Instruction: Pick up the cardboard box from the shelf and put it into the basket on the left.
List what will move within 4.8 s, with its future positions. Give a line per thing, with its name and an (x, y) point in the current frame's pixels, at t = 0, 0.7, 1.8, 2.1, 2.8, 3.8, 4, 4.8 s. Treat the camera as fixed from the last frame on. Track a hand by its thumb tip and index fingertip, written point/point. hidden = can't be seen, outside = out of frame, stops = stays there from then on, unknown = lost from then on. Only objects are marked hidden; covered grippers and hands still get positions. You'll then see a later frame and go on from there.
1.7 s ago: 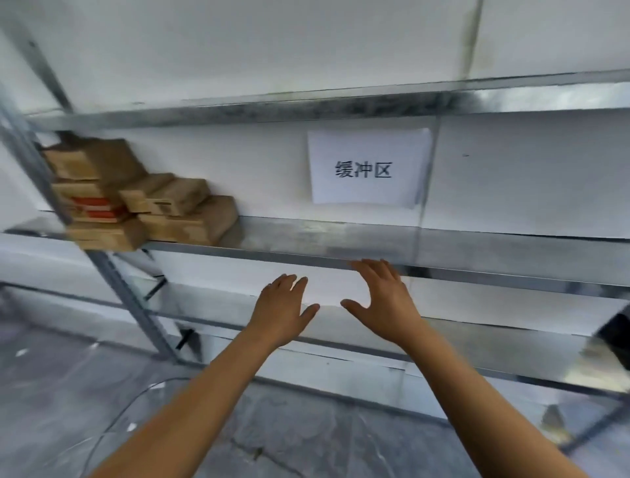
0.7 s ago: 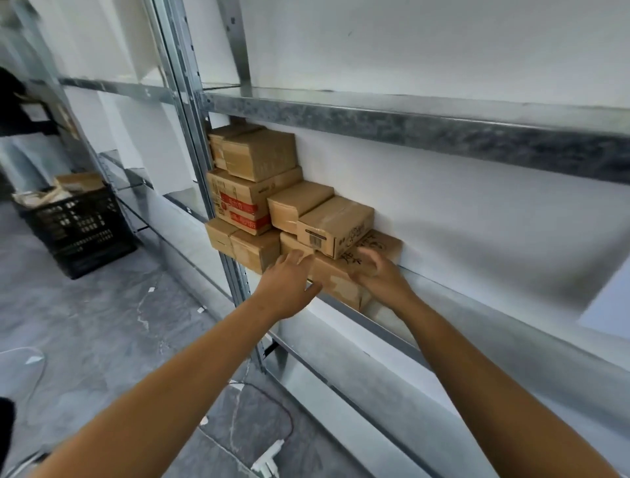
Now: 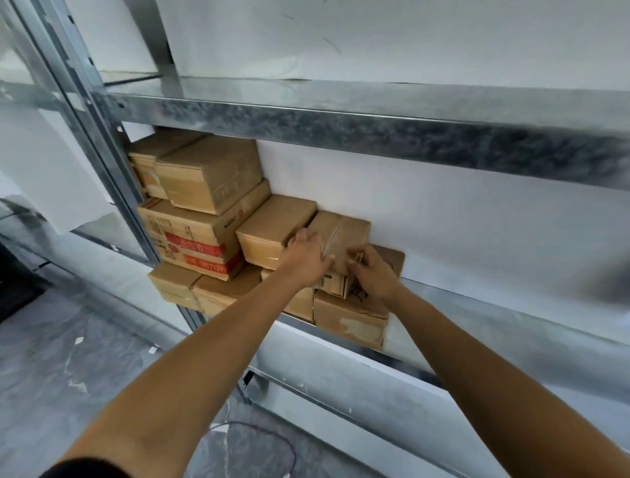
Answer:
small taped cardboard box with pink note: (337, 248) (341, 249) outside hidden hidden hidden hidden hidden
left hand: (333, 257)/(317, 250) (344, 273)/(306, 211) (620, 385)/(596, 348) outside unknown
right hand: (348, 260)/(346, 250) (358, 260)/(384, 230) outside unknown

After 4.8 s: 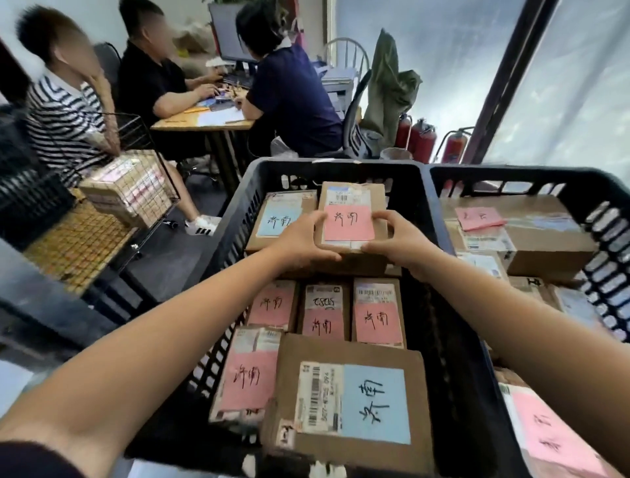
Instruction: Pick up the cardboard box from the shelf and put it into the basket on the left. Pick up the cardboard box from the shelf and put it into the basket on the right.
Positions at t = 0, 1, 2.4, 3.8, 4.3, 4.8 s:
small taped cardboard box with pink note: (350, 225) (346, 233) (359, 252) stops
left hand: (341, 256)/(327, 209) (328, 259)/(323, 232) (209, 452)/(154, 418) unknown
right hand: (359, 246)/(369, 212) (354, 268)/(361, 225) (250, 464)/(215, 359) unknown

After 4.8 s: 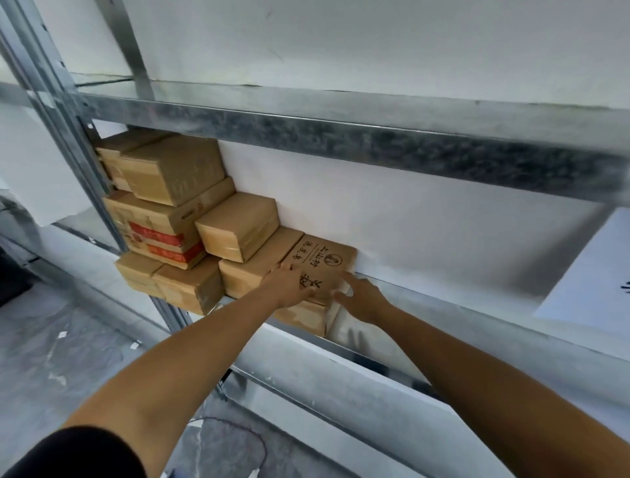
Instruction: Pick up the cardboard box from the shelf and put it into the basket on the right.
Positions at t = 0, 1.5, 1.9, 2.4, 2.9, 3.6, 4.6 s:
larger printed cardboard box with blue note: (315, 281) (382, 297) (501, 413) hidden hidden hidden hidden
left hand: (316, 286)/(300, 268) (349, 265)/(349, 264) (420, 310)/(451, 321) unknown
right hand: (329, 291)/(339, 271) (467, 320)/(433, 323) outside/(602, 426) unknown

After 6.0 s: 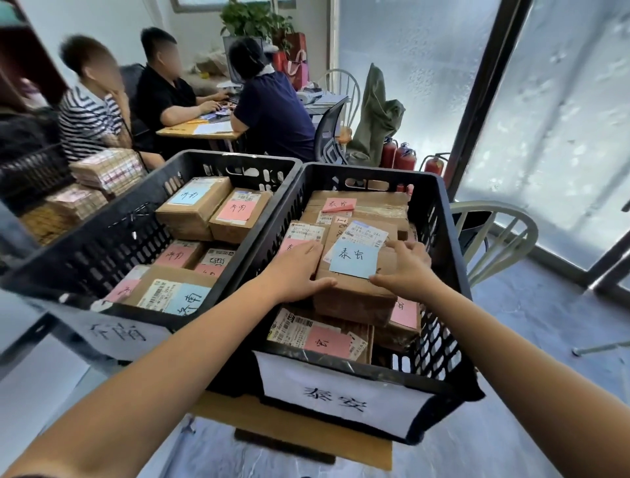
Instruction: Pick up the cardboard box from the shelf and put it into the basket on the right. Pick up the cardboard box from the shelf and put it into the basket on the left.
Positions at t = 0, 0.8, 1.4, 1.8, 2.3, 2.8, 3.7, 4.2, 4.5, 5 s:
left hand: (337, 279)/(324, 237) (153, 362)/(111, 317) unknown
right hand: (369, 276)/(387, 239) (161, 364)/(158, 296) unknown

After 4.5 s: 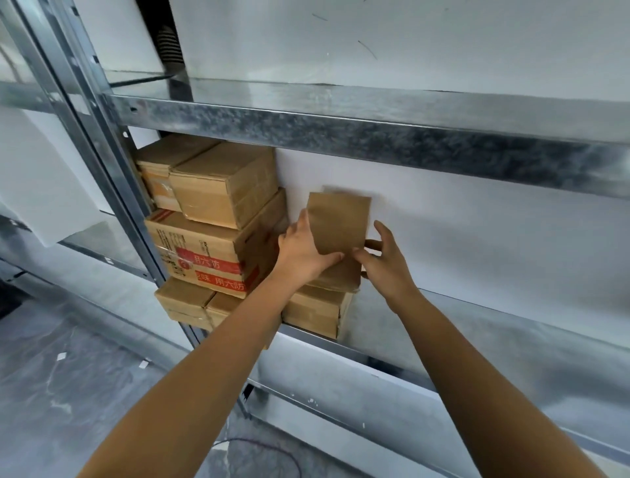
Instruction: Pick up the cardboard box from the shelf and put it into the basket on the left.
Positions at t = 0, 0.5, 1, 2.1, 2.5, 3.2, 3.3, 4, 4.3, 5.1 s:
small plain cardboard box with pink note: (336, 239) (420, 291) (573, 366) hidden hidden hidden hidden hidden hidden hidden
left hand: (342, 250)/(307, 205) (436, 289)/(394, 239) (574, 370)/(519, 337) unknown
right hand: (352, 243)/(372, 217) (451, 288)/(461, 267) outside unknown

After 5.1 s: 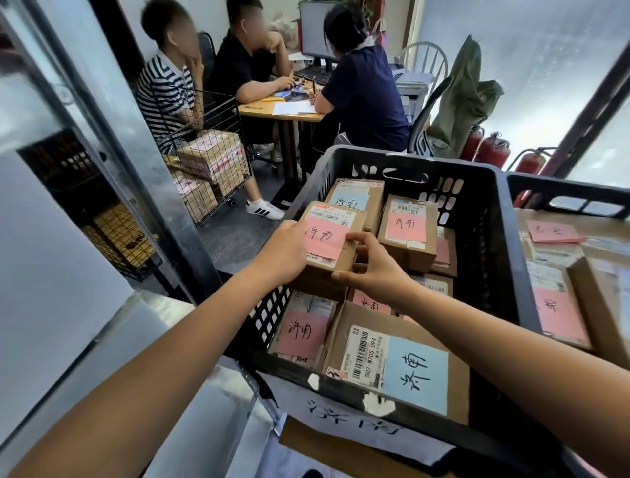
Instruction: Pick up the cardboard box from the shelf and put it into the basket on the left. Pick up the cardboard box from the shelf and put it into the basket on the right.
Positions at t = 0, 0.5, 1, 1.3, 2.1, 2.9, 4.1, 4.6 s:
small plain cardboard box with pink note: (326, 246) (328, 250) (330, 259) (330, 257) (324, 264) (324, 264) hidden hidden
left hand: (297, 241)/(306, 222) (312, 261)/(309, 238) (320, 284)/(311, 247) (318, 292)/(321, 252) (324, 306)/(318, 258) (306, 415)/(254, 342) unknown
right hand: (330, 276)/(343, 236) (327, 292)/(339, 246) (328, 298)/(339, 251) (330, 295)/(340, 248) (331, 300)/(341, 254) (328, 417)/(311, 296) unknown

